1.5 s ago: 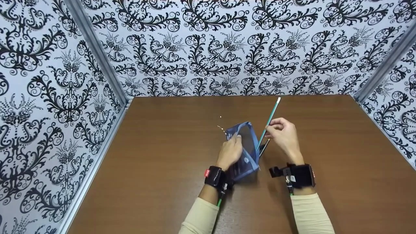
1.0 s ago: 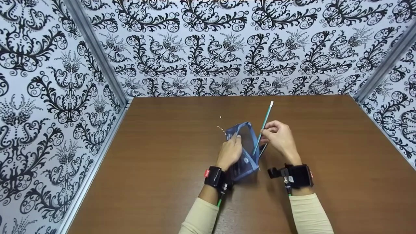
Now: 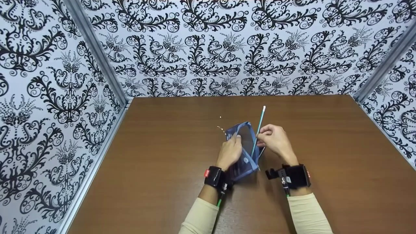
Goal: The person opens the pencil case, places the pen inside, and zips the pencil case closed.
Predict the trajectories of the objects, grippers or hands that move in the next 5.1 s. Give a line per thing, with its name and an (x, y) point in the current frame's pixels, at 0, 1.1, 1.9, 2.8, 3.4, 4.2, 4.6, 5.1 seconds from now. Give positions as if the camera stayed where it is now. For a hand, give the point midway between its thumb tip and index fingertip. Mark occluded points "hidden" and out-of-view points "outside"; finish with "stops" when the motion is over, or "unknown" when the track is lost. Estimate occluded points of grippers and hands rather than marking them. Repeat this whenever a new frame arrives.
teal pencil: (258, 132) (254, 138) (251, 140) (247, 143) hidden hidden hidden hidden
right hand: (260, 137) (256, 143) (252, 146) (250, 150) (249, 149) (255, 145) (263, 141) (267, 143)

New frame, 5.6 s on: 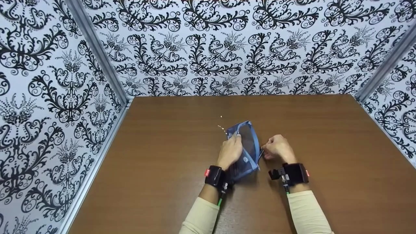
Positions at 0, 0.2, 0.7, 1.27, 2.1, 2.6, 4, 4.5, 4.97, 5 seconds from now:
black striped pencil: (261, 154) (261, 154) (262, 154) (262, 155) (264, 158) (267, 154) (270, 147) (271, 144) (273, 139) (273, 139)
right hand: (268, 151) (269, 151) (265, 153) (265, 154) (266, 154) (268, 150) (271, 144) (272, 142) (275, 138) (275, 137)

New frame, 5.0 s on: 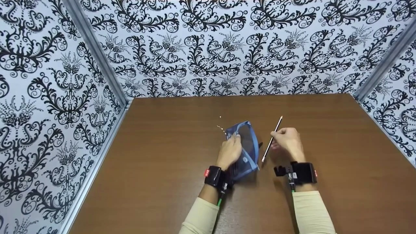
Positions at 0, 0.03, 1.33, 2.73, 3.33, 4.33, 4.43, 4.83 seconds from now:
black striped pencil: (272, 139) (272, 139) (274, 132) (269, 131) (265, 133) (258, 136) (257, 137) (255, 138)
right hand: (274, 137) (274, 137) (276, 130) (271, 131) (267, 132) (259, 139) (259, 140) (256, 141)

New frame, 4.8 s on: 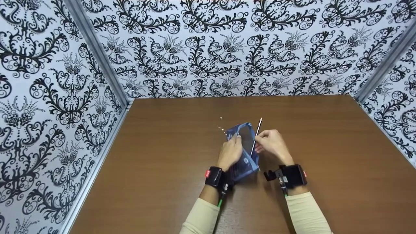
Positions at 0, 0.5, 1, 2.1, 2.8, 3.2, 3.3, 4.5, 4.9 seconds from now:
black striped pencil: (255, 139) (253, 140) (251, 141) (250, 142) (247, 143) (247, 143) (247, 143) hidden hidden
right hand: (257, 142) (255, 144) (253, 144) (252, 146) (251, 147) (250, 147) (249, 146) (261, 141) (264, 143)

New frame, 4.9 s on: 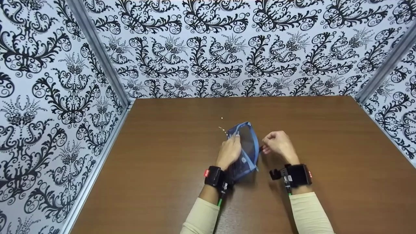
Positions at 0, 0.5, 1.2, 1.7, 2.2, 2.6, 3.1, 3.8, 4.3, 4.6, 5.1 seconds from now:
purple and black pen: (261, 149) (260, 151) (259, 155) (259, 161) (264, 162) (266, 162) (267, 157) (269, 150) (270, 144) (271, 142) (271, 139)
right hand: (265, 143) (263, 147) (262, 152) (263, 155) (263, 155) (265, 154) (268, 149) (272, 142) (273, 138) (275, 136) (275, 132)

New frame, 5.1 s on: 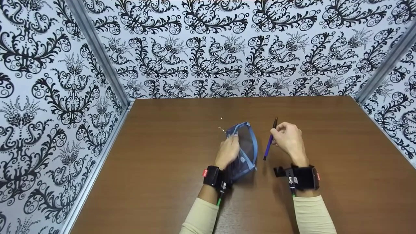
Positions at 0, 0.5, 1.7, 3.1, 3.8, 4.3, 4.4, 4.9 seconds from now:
purple and black pen: (270, 139) (270, 137) (266, 136) (255, 139) (253, 141) (252, 143) (251, 144) hidden
right hand: (275, 132) (274, 131) (271, 129) (259, 134) (255, 139) (254, 140) (253, 141) (259, 140)

